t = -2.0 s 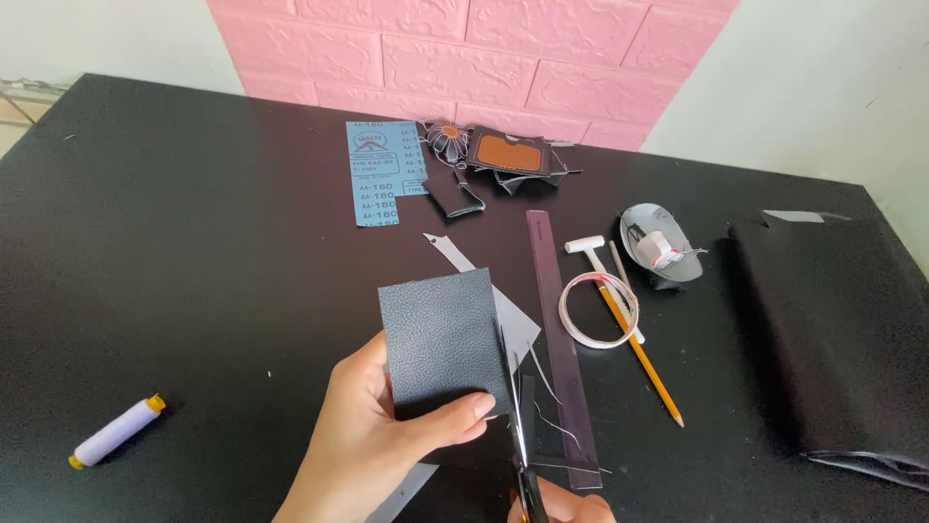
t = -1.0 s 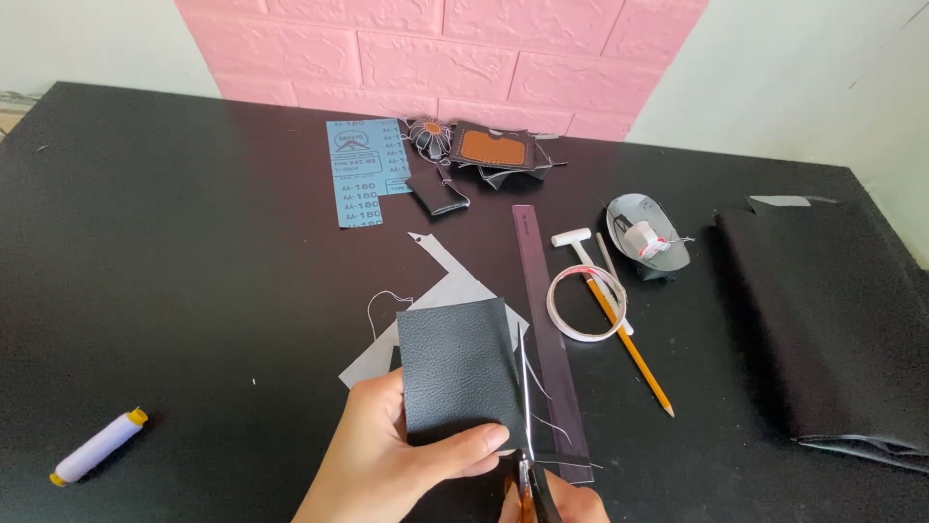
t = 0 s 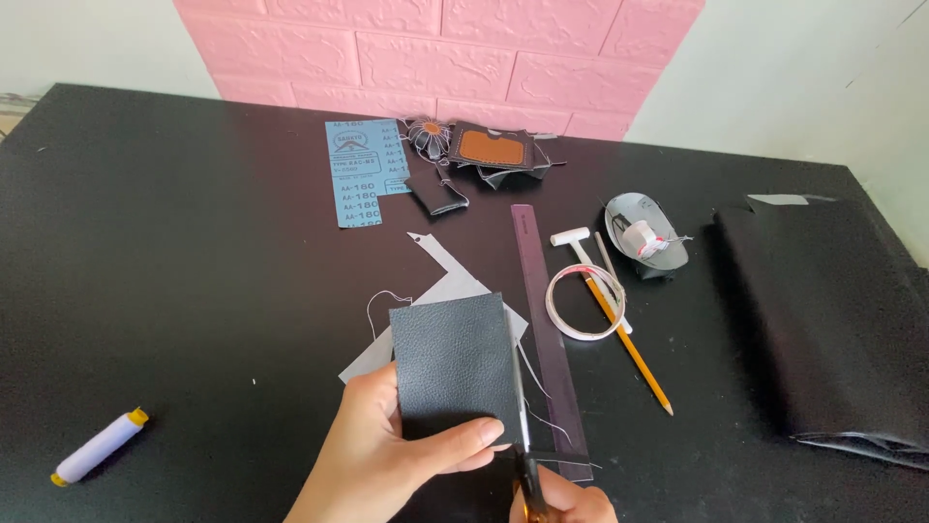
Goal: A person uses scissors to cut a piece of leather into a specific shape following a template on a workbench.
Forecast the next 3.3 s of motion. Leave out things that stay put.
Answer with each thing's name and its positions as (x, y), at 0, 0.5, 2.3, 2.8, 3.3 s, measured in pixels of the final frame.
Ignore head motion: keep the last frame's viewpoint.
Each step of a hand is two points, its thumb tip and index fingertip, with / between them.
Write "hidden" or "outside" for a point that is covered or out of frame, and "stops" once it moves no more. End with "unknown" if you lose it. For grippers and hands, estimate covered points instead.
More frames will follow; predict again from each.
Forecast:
dark grey leather rectangle: (453, 366) (473, 390) (433, 354) (436, 360) (428, 359)
orange-handled scissors: (524, 453) (606, 401) hidden (527, 446) (524, 447)
left hand: (496, 427)/(491, 383) (497, 428)/(483, 450) (470, 401)/(468, 365) stops
right hand: (510, 499)/(497, 492) (574, 463)/(553, 432) unknown

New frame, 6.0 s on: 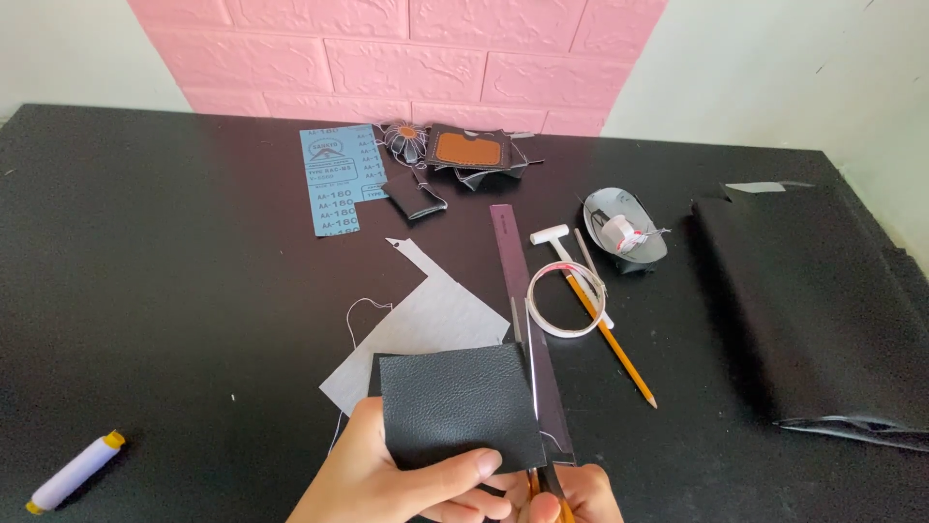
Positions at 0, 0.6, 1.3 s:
dark grey leather rectangle: (459, 407) (460, 405) (491, 393)
orange-handled scissors: (540, 450) (543, 451) (615, 437)
left hand: (506, 453)/(487, 448) (495, 448)/(497, 418) (497, 410)/(508, 396)
right hand: (525, 479)/(513, 499) (515, 493)/(520, 516) (508, 457)/(528, 438)

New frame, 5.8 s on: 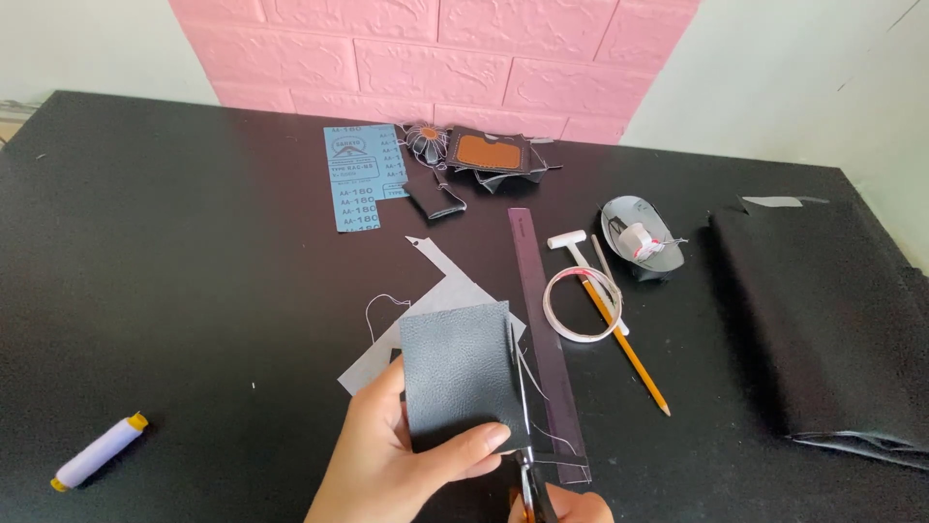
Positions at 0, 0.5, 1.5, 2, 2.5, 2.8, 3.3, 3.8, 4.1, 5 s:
dark grey leather rectangle: (463, 376) (460, 373) (467, 385) (485, 419) (482, 415) (480, 413) (479, 411) (487, 417) (488, 417) (476, 369)
orange-handled scissors: (525, 459) (523, 455) (531, 461) (548, 460) (545, 464) (544, 461) (540, 459) (545, 456) (547, 456) (615, 410)
left hand: (498, 426)/(485, 354) (497, 424)/(487, 355) (481, 391)/(496, 391) (499, 403)/(488, 444) (493, 402)/(478, 450) (492, 399)/(498, 432) (491, 399)/(499, 432) (500, 405)/(515, 421) (499, 406)/(511, 429) (438, 360)/(495, 325)
right hand: (509, 514)/outside outside/(513, 522) (543, 493)/(570, 506) (535, 511)/(533, 511) (515, 515)/outside (520, 518)/(523, 522) (526, 522)/(518, 507) (530, 513)/(524, 492) (524, 516)/(516, 491) (550, 434)/(536, 406)

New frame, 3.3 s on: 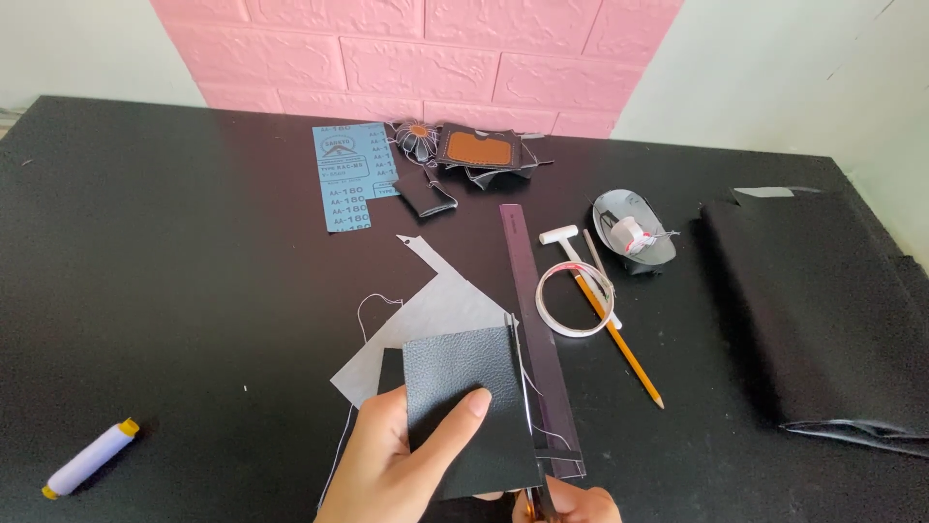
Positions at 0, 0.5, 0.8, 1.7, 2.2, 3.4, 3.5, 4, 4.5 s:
dark grey leather rectangle: (469, 407) (477, 412) (479, 413) (465, 364) (493, 367) (394, 314) (381, 315) (383, 328) (419, 377)
orange-handled scissors: (536, 453) (541, 450) (542, 449) (604, 402) (640, 335) (617, 389) stops
black leather rectangle: (392, 370) (392, 370) (392, 370) (392, 370) (392, 370) (392, 370) (392, 370) (389, 435) (507, 356)
left hand: (481, 395)/(490, 427) (490, 400)/(506, 416) (489, 401)/(502, 424) (426, 356)/(483, 321) (468, 376)/(497, 362) (369, 320)/(383, 286) (359, 316)/(373, 281) (366, 324)/(368, 321) (413, 366)/(396, 357)
right hand: (524, 516)/(515, 501) (527, 507)/(520, 486) (521, 510)/(513, 486) (542, 428)/(529, 401) (554, 349)/(557, 350) (655, 434)/(668, 396) (642, 413)/(656, 385) (416, 435)/(465, 432) (548, 340)/(544, 311)

